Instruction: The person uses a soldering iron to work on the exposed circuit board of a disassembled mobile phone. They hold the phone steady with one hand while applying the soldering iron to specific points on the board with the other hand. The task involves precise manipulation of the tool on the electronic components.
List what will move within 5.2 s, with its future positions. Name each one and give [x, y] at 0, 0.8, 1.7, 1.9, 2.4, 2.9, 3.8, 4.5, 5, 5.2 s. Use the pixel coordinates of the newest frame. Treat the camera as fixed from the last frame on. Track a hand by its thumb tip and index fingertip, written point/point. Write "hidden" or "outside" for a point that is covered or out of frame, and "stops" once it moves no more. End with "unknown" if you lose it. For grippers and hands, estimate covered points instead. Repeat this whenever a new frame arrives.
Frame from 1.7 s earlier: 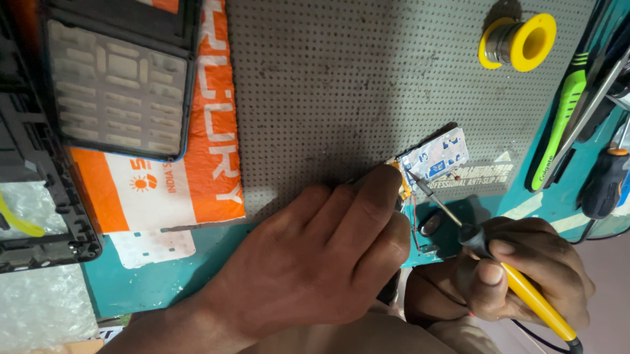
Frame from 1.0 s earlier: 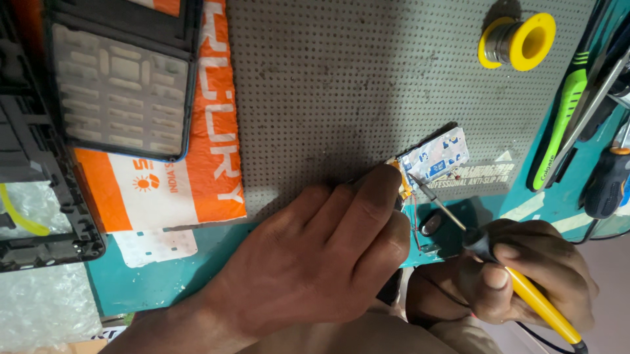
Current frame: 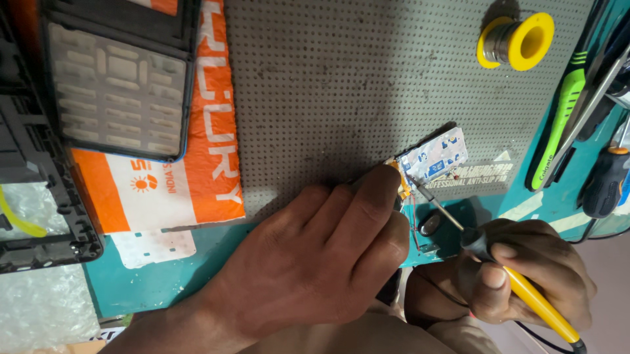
left hand: [386, 224]/[378, 214] [383, 226]/[377, 215] [382, 226]/[378, 216] [384, 227]/[376, 215] [383, 224]/[375, 216] [381, 224]/[374, 216] [382, 226]/[375, 215] [386, 231]/[382, 216] [387, 235]/[384, 219] [386, 239]/[385, 219]

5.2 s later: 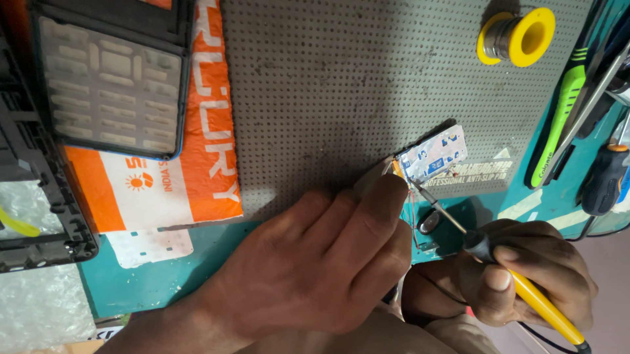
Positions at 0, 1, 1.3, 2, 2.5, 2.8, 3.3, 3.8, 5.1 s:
left hand: [387, 238]/[386, 218] [389, 241]/[387, 220] [390, 244]/[389, 220] [390, 247]/[391, 220] [391, 253]/[390, 226] [392, 255]/[388, 228] [389, 258]/[387, 228] [390, 255]/[385, 229] [387, 253]/[386, 227]

